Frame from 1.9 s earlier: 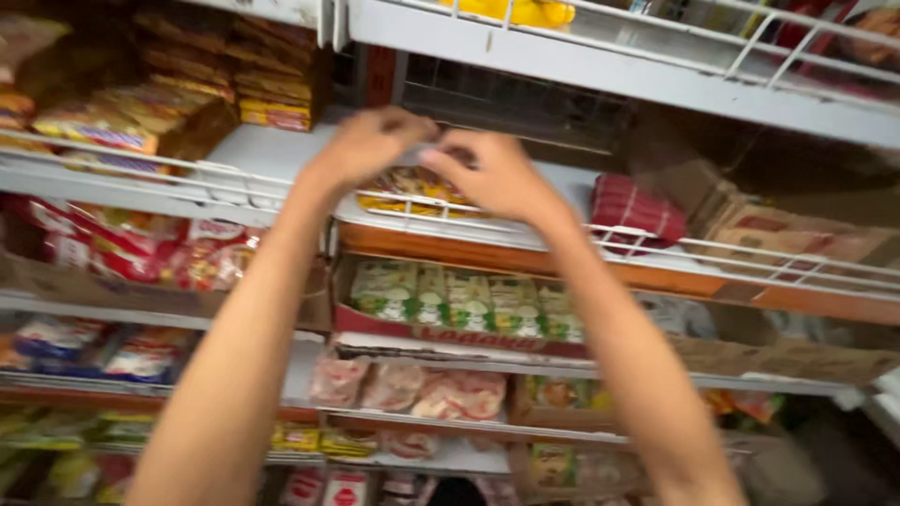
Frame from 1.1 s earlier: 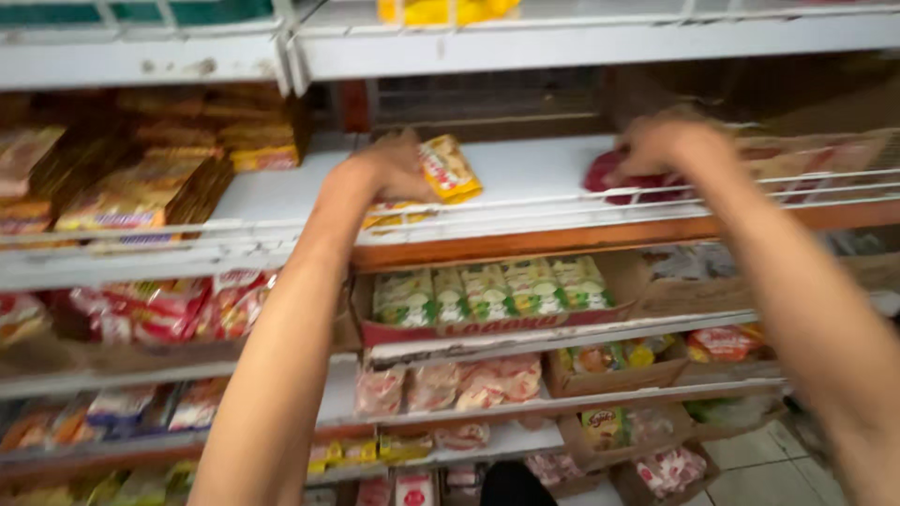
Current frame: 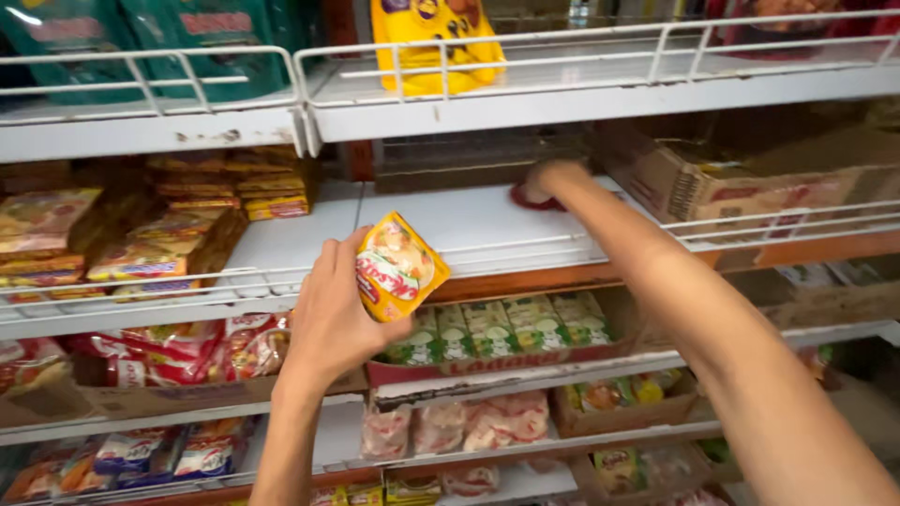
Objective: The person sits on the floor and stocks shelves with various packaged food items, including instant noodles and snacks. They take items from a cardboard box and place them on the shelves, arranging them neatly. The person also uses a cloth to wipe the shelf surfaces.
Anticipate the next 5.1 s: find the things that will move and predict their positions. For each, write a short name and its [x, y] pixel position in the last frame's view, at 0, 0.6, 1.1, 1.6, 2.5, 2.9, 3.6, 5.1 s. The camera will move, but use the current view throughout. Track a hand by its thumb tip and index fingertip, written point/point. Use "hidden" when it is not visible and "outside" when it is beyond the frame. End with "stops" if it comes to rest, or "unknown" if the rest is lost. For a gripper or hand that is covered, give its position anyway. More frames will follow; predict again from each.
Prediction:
bunch of yellow seasoning sachets: [397, 267] [133, 274] [180, 277] [119, 290] [457, 208] [445, 227] [325, 256] [293, 247]
dark red cloth: [534, 194] [567, 200] [295, 251] [255, 264] [565, 225] [566, 220] [565, 219] [403, 229]
left hand: [400, 313]/[358, 222] [171, 291]/[94, 229] [217, 298]/[141, 237] [160, 331]/[97, 248] [424, 210]/[476, 158] [434, 188]/[402, 179] [352, 252]/[339, 251] [324, 251]/[267, 203]
right hand: [520, 192]/[537, 188] [525, 193]/[537, 181] [302, 261]/[293, 241] [277, 264]/[260, 256] [572, 233]/[560, 216] [567, 232]/[557, 214] [572, 224]/[569, 212] [389, 235]/[391, 209]

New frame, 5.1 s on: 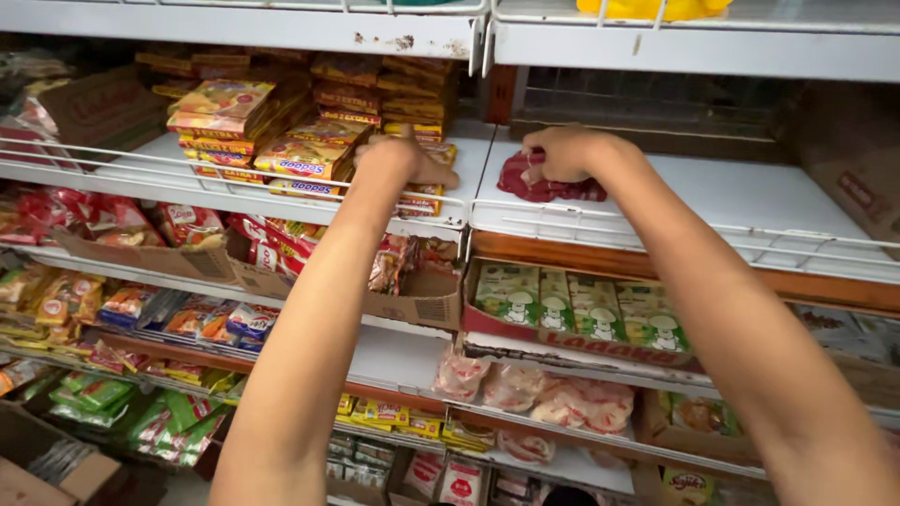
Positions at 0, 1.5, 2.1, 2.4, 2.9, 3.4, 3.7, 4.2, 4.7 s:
bunch of yellow seasoning sachets: [423, 176] [409, 144] [409, 139] [402, 147] stops
dark red cloth: [546, 179] [512, 165] [472, 158] [557, 161] [578, 181] [582, 168] [576, 157] [564, 167] [530, 177]
left hand: [453, 186]/[407, 128] [418, 168]/[411, 165] [443, 147]/[425, 153] [440, 153]/[423, 160] [404, 164]/[401, 169] stops
right hand: [521, 184]/[528, 157] [489, 173]/[489, 162] [467, 161]/[465, 143] [553, 168]/[543, 152] [556, 186]/[554, 170] [562, 184]/[545, 164] [559, 167]/[545, 146] [556, 179]/[543, 170] [532, 188]/[511, 178]

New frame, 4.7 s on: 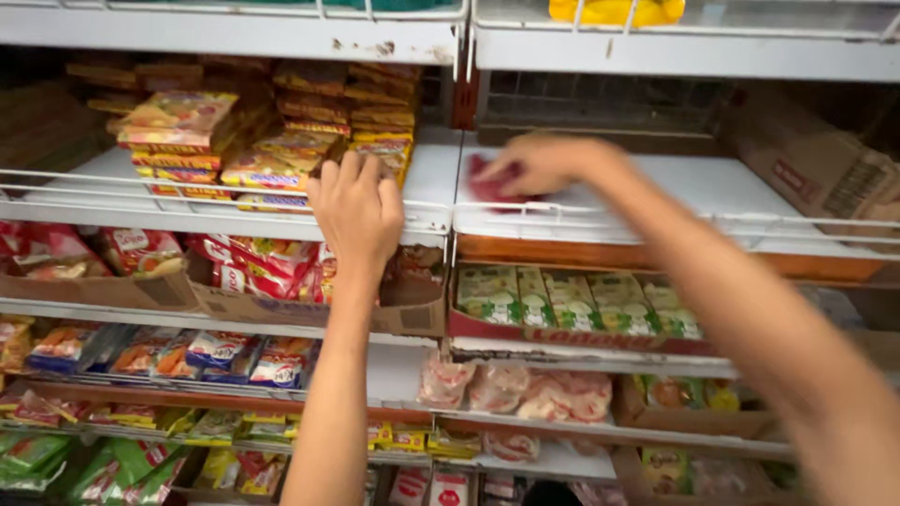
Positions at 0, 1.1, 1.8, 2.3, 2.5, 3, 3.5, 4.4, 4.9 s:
dark red cloth: [503, 181] [585, 174] [723, 187] [631, 182] [751, 189] [437, 172] [554, 185] [646, 200] [521, 199]
left hand: [384, 178]/[383, 177] [562, 169]/[531, 154] [565, 172]/[541, 183] [392, 179]/[385, 177] [387, 182]/[386, 181] stops
right hand: [507, 192]/[484, 184] [587, 187]/[568, 168] [724, 186]/[686, 176] [620, 192]/[600, 175] [717, 182]/[739, 175] [435, 177]/[423, 167] [519, 191]/[520, 171] [624, 203]/[618, 208] [506, 208]/[492, 199]

